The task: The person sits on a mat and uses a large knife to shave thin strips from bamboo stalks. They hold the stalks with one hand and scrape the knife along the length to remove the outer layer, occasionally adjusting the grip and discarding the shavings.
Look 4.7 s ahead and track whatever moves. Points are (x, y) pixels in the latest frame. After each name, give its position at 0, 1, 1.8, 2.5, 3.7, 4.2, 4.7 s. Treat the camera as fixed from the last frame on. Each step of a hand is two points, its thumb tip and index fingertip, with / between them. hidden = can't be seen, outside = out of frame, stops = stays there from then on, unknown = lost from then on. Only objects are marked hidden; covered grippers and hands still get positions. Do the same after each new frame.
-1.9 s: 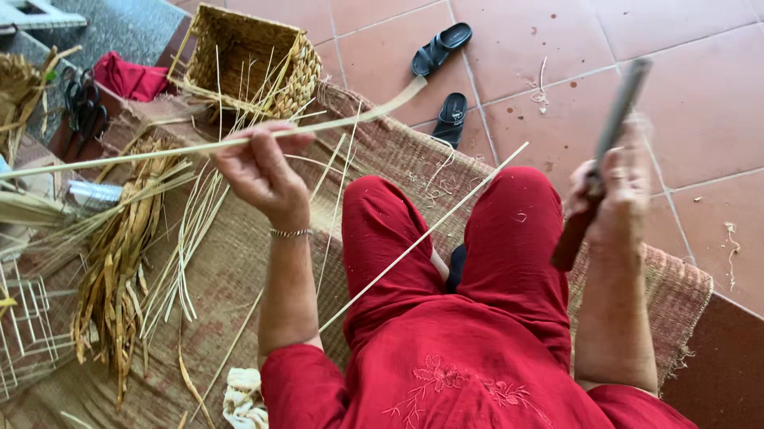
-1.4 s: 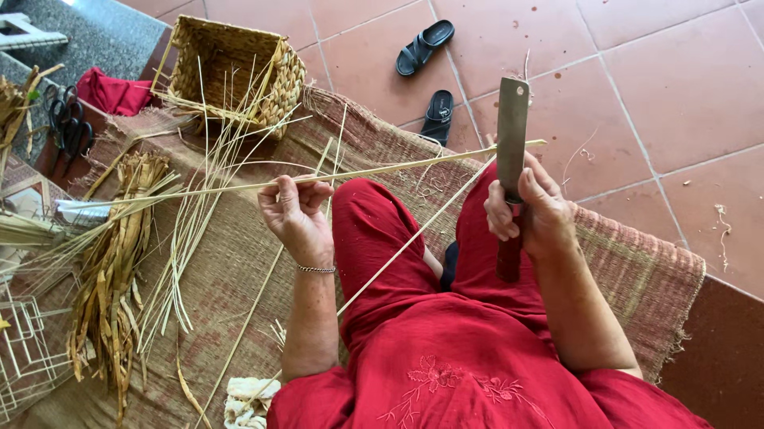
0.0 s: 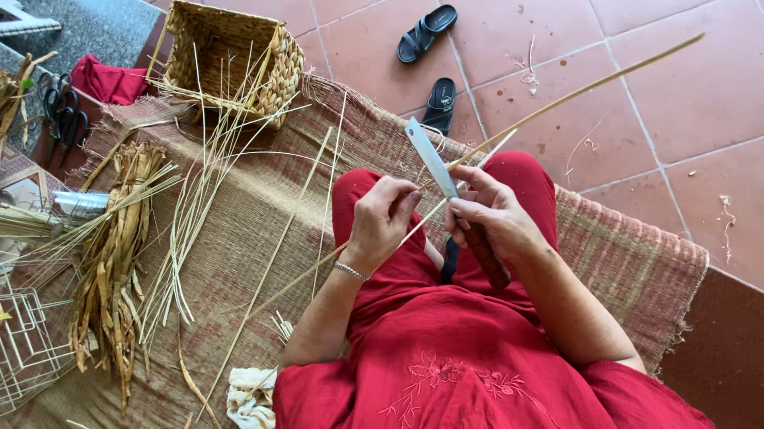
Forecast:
large knife with wooden handle: (455, 200) (499, 171) (464, 211) (676, 129) (500, 181) (517, 188) (449, 227)
long thin bamboo strip: (463, 158) (415, 230) (414, 219) (382, 232) (392, 242) (332, 261) (348, 234)
left hand: (418, 193)/(415, 187) (392, 246)/(396, 247) (410, 218)/(415, 223) (391, 226)/(391, 230) (388, 246)/(395, 239) (371, 238)/(378, 233) (416, 213)/(409, 192)
right hand: (455, 202)/(444, 171) (501, 175)/(498, 163) (468, 210)/(451, 158) (712, 112)/(683, 114) (504, 178)/(492, 167) (530, 181)/(495, 144) (450, 220)/(432, 187)

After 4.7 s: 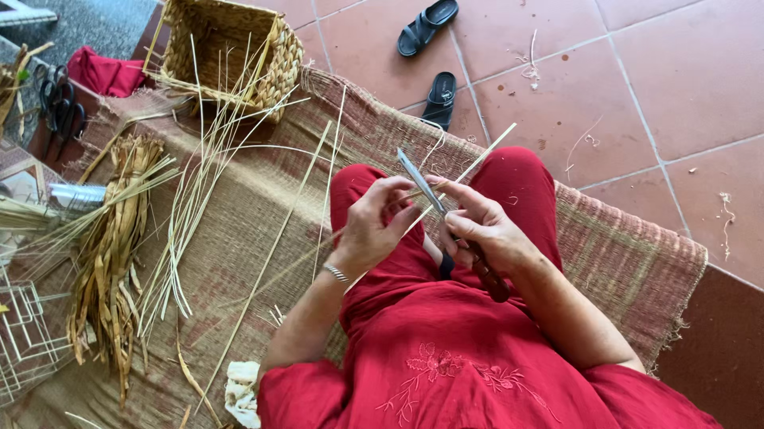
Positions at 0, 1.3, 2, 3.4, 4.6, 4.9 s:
large knife with wooden handle: (450, 222) (506, 243) (500, 257) (487, 254) (482, 243) (494, 234)
long thin bamboo strip: (349, 229) (366, 205) (381, 208) (381, 216) (381, 219) (392, 212)
left hand: (417, 207)/(410, 186) (455, 212)/(454, 203) (457, 227)/(452, 218) (461, 229)/(456, 222) (458, 224)/(449, 220) (444, 219)/(443, 213)
right hand: (451, 215)/(433, 181) (531, 226)/(475, 199) (523, 240)/(464, 226) (509, 246)/(467, 221) (507, 231)/(464, 221) (519, 225)/(464, 206)

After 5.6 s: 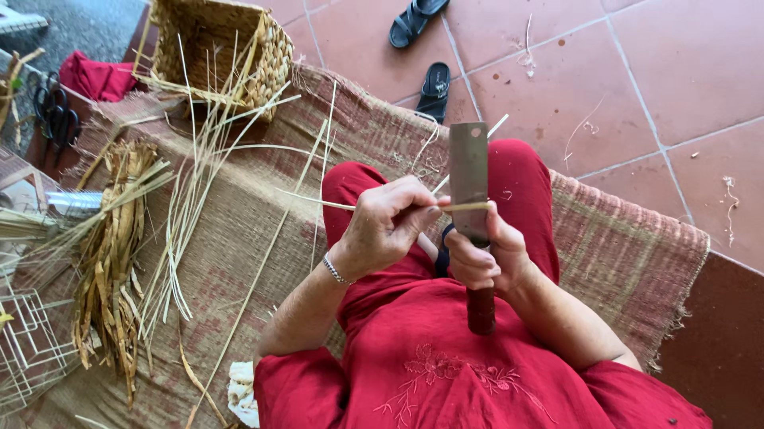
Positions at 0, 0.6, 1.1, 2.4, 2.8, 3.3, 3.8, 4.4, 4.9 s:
large knife with wooden handle: (473, 226) (454, 362) hidden (512, 135) (516, 115) (492, 211) (477, 191) (489, 162) (504, 138)
long thin bamboo strip: (380, 210) (277, 185) (273, 181) (406, 222) (407, 205) (427, 181) (431, 182) (435, 162) (431, 153)
left hand: (437, 209)/(437, 204) (429, 351)/(424, 354) (406, 376)/(403, 375) (392, 238)/(412, 232) (395, 204)/(404, 204) (421, 179)/(414, 174) (429, 197)/(424, 190) (430, 178)/(431, 175) (428, 162)/(427, 159)
right hand: (498, 204)/(442, 202) (490, 358)/(472, 377) outside/(560, 426) (530, 96)/(485, 108) (530, 77)/(493, 86) (513, 205)/(469, 181) (493, 156)/(445, 170) (501, 120)/(464, 130) (511, 99)/(485, 112)

